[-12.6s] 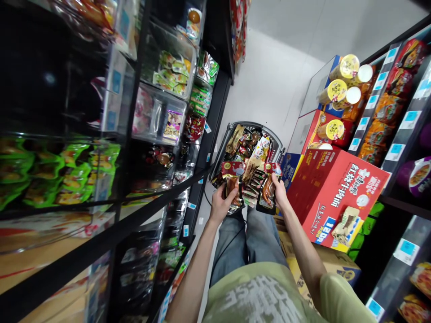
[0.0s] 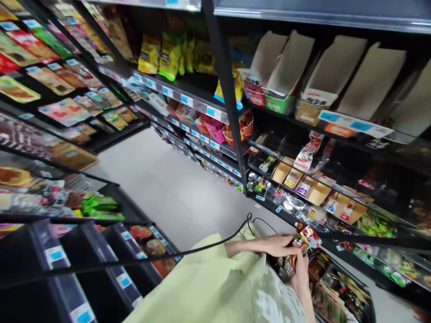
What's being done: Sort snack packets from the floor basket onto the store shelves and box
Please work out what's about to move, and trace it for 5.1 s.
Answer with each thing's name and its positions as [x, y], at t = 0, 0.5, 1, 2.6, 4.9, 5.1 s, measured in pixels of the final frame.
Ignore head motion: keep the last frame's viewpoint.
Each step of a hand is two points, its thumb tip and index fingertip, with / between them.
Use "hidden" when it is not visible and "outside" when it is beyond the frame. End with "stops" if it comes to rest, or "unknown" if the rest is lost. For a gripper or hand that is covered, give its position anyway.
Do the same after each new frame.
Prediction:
red and black snack packets: [298, 249] [264, 226] [262, 226] [261, 232] hidden [272, 235]
left hand: [301, 250]/[298, 249] [264, 215]/[266, 221] [263, 212]/[264, 216] [264, 221]/[265, 225] [258, 145]/[253, 147] [263, 148]/[258, 150]
right hand: [295, 243]/[294, 236] [260, 221]/[266, 218] [261, 221]/[266, 219] [262, 225]/[266, 225] unknown

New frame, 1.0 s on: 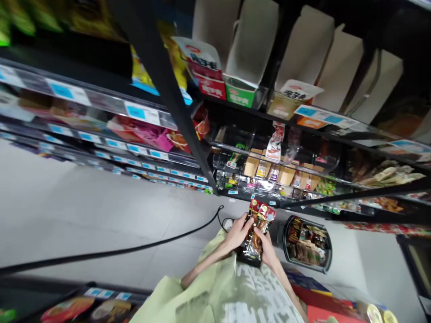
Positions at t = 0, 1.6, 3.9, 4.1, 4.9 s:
red and black snack packets: [255, 231] [257, 239] hidden [266, 234] [285, 239]
left hand: [252, 218]/[254, 219] [257, 228]/[258, 229] [225, 144]/[220, 148] [233, 147]/[225, 149] [293, 183]/[294, 167]

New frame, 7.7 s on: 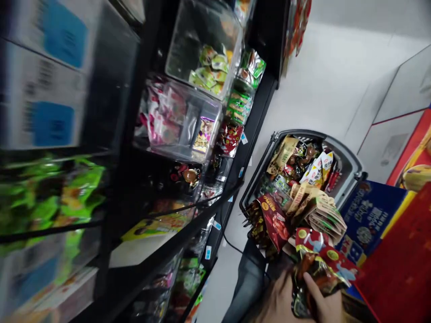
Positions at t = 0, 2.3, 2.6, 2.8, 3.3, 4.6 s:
red and black snack packets: [322, 269] hidden [228, 136] [228, 136] [228, 136] hidden
beige paper snack packets: [311, 208] [311, 208] [311, 208] [311, 208] [311, 208] outside

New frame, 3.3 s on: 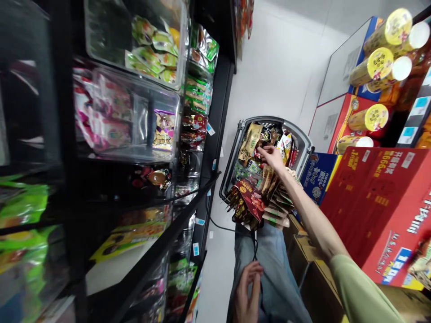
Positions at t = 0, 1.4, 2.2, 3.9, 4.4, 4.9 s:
beige paper snack packets: [276, 190] outside hidden hidden hidden hidden

